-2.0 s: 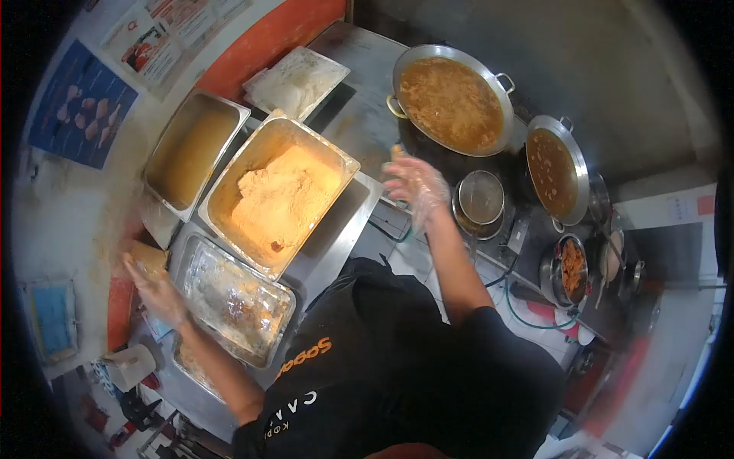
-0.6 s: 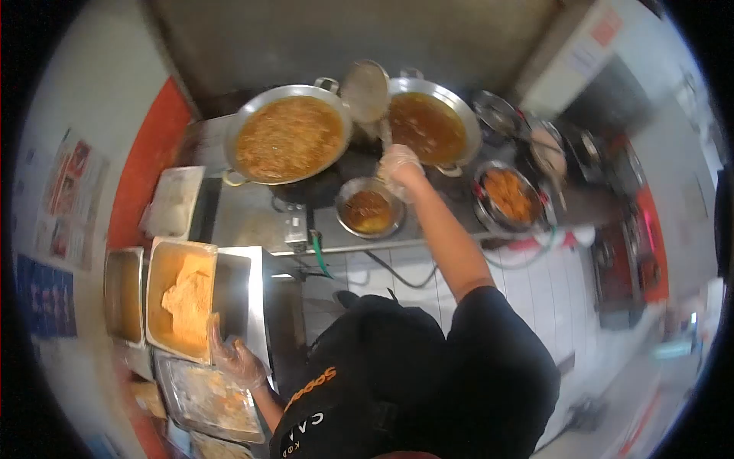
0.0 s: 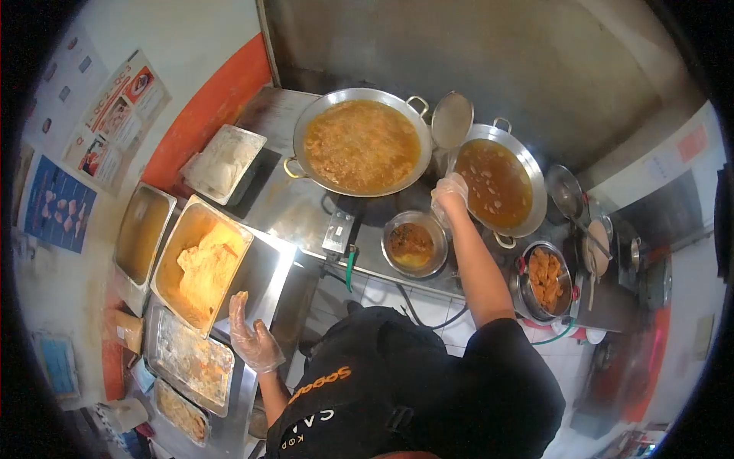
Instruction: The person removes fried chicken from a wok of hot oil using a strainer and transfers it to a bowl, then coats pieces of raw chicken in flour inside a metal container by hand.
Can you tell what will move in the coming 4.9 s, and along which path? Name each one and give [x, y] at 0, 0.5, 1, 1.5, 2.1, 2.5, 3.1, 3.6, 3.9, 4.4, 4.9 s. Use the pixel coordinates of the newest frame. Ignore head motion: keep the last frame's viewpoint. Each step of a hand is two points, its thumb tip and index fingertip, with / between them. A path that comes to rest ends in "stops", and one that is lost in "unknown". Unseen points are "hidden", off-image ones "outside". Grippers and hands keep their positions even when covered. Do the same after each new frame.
metal mesh strainer: [452, 124] [413, 164] [367, 157] [341, 158] [361, 156] [378, 153] [378, 105] [406, 138] [443, 112] [453, 148] [447, 164]
large heap of fried chicken: hidden hidden [356, 157] [346, 154] [365, 147] [379, 145] [373, 97] [379, 135] [389, 106] [392, 135] [393, 146]
left hand: [257, 323]/[243, 297] [236, 325]/[220, 300] [238, 325]/[223, 298] [253, 317]/[240, 288] [254, 314]/[245, 285] [255, 305]/[247, 275] [262, 303]/[255, 272] [268, 302]/[262, 271] [279, 297]/[274, 266] [297, 305]/[294, 274] [290, 308]/[288, 276]
right hand: [434, 187]/[436, 190] [399, 193]/[399, 198] [382, 181]/[376, 183] [375, 179]/[365, 184] [394, 195]/[384, 198] [402, 207]/[396, 207] [404, 176]/[396, 176] [395, 191]/[390, 195] [407, 177]/[402, 182] [403, 197]/[400, 199] [400, 211]/[396, 211]

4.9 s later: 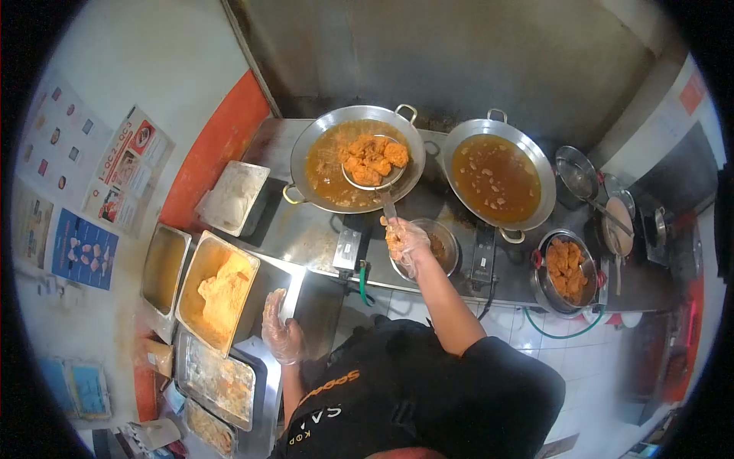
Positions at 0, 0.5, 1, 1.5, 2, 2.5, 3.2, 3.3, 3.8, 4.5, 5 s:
metal mesh strainer: [375, 173] [369, 174] [363, 140] [360, 169] [364, 172] [422, 177] [607, 291] [609, 298] [605, 288] [614, 276] [613, 273]
large heap of fried chicken: [373, 160] [367, 159] [362, 122] [359, 155] [364, 158] [424, 161] [620, 286] [622, 292] [617, 284] [623, 272] [619, 270]
left hand: [288, 323]/[281, 294] [270, 322]/[266, 295] [267, 318]/[251, 290] [270, 318]/[255, 289] [266, 316]/[252, 287] [331, 317]/[348, 298] [487, 331]/[501, 324] [506, 327]/[521, 320] [550, 296]/[550, 296] [561, 302]/[562, 304] [551, 307]/[551, 310]
right hand: [389, 223]/[386, 222] [382, 215]/[378, 217] [378, 192]/[375, 192] [376, 207]/[374, 210] [378, 219]/[376, 219] [450, 250]/[441, 243] [600, 341]/[599, 334] [611, 339]/[602, 342] [608, 326]/[602, 330] [617, 312]/[616, 324] [616, 307]/[612, 317]

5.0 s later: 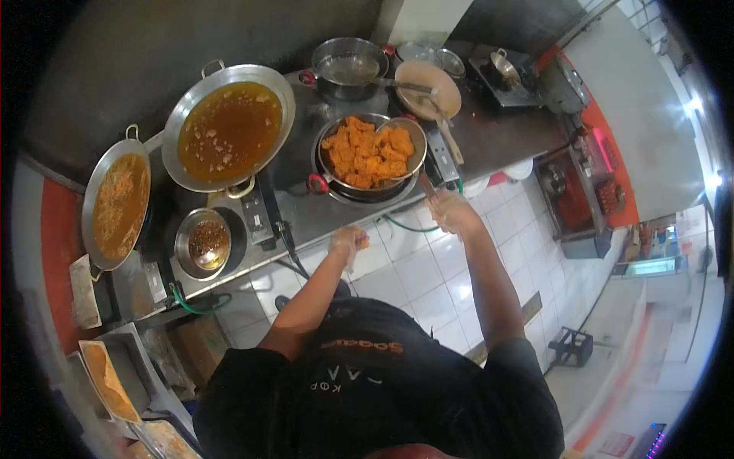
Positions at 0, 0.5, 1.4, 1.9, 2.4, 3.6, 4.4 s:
metal mesh strainer: [403, 154] [407, 153] [410, 148] [411, 133] [411, 122] [110, 162] [96, 227]
large heap of fried chicken: [392, 150] [389, 151] [380, 148] [377, 148] [377, 148] hidden hidden
left hand: [355, 227]/[360, 229] [356, 241]/[359, 240] [348, 254]/[350, 255] [342, 251]/[345, 253] [325, 260]/[328, 261] [274, 397]/[274, 395] [234, 394]/[234, 390]
right hand: [433, 194]/[437, 207] [419, 213]/[422, 207] [424, 219]/[426, 218] [421, 206]/[423, 209] [430, 206]/[430, 204] [158, 200]/[161, 203] [115, 231]/[115, 238]

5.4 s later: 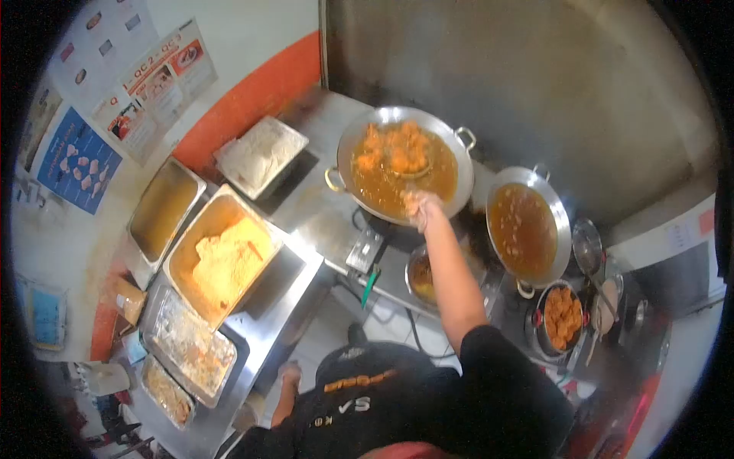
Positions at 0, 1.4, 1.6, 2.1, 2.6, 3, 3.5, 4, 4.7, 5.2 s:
metal mesh strainer: [409, 162] [421, 173] [423, 181] [429, 197] [437, 183] [461, 149] [442, 190] [565, 248] [579, 333] [590, 336]
medium heap of fried chicken: [401, 150] [414, 160] [415, 169] [423, 184] [431, 172] [450, 133] [434, 179] [556, 231] [579, 327] [577, 336]
right hand: [414, 199]/[404, 200] [433, 211]/[424, 209] [436, 221]/[427, 223] [438, 245]/[429, 246] [439, 234]/[435, 235] [462, 212]/[455, 217] [445, 242]/[442, 241] [549, 316]/[544, 312] [548, 367]/[544, 369] [560, 382]/[559, 382]

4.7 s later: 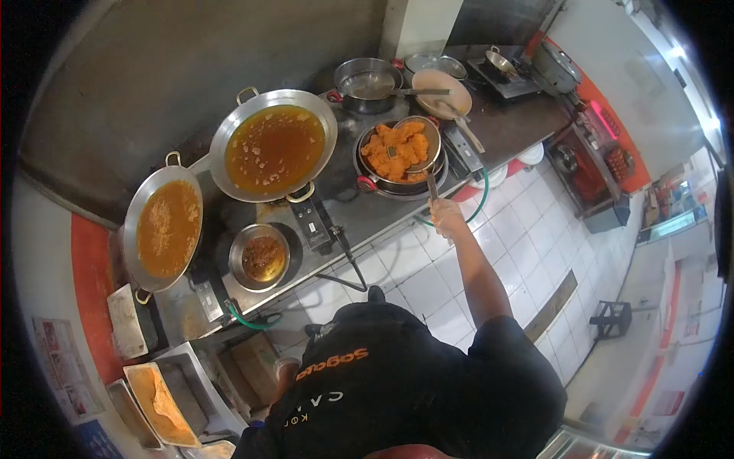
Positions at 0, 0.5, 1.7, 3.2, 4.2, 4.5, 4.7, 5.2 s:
metal mesh strainer: [417, 148] [422, 141] [431, 126] [156, 236] [139, 249] [140, 249] [137, 248] [134, 242]
few fried chicken pieces: hidden hidden hidden [156, 228] [144, 235] [145, 235] [142, 235] [140, 228]
left hand: [296, 364]/[297, 361] [296, 368]/[295, 365] [292, 358]/[295, 355] [306, 407]/[304, 405] [301, 406]/[299, 404] [300, 407]/[298, 405] [302, 407]/[300, 406] [302, 411]/[301, 410]
right hand: [427, 204]/[428, 210] [447, 207]/[448, 207] [438, 203]/[441, 200] [176, 251]/[175, 252] [166, 259]/[167, 266] [167, 262]/[166, 267] [165, 262]/[163, 268] [161, 259]/[162, 263]

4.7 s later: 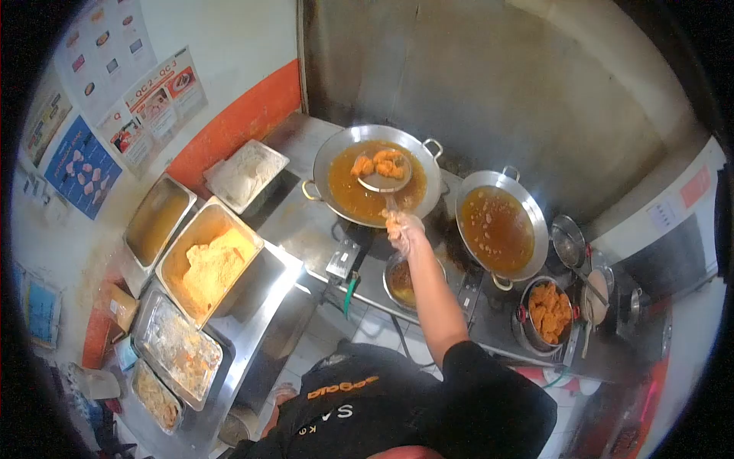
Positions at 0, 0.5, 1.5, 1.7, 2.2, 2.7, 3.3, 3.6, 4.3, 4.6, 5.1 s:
metal mesh strainer: [384, 174] [391, 170] [411, 146] [407, 170] [409, 177] [413, 177] [573, 272] [592, 328] [589, 326] [590, 321] [594, 326]
few fried chicken pieces: [378, 165] [385, 161] [403, 135] [397, 160] [397, 169] [400, 168] [561, 260] [588, 322] [572, 315] hidden hidden
left hand: [298, 390]/[296, 387] [294, 391]/[292, 390] [295, 386]/[295, 384] [294, 383]/[294, 381] [292, 383]/[291, 381] [262, 352]/[260, 350] [298, 352]/[298, 347] [345, 367]/[347, 363] [349, 369]/[353, 365] [344, 359]/[345, 355] [338, 356]/[338, 355]
right hand: [393, 212]/[386, 213] [396, 208]/[392, 211] [407, 203]/[403, 210] [405, 212]/[402, 218] [408, 215]/[404, 219] [415, 217]/[410, 219] [558, 335]/[554, 327] [567, 372]/[568, 369] [575, 369]/[574, 371] [569, 372]/[571, 369] [553, 363]/[551, 364]

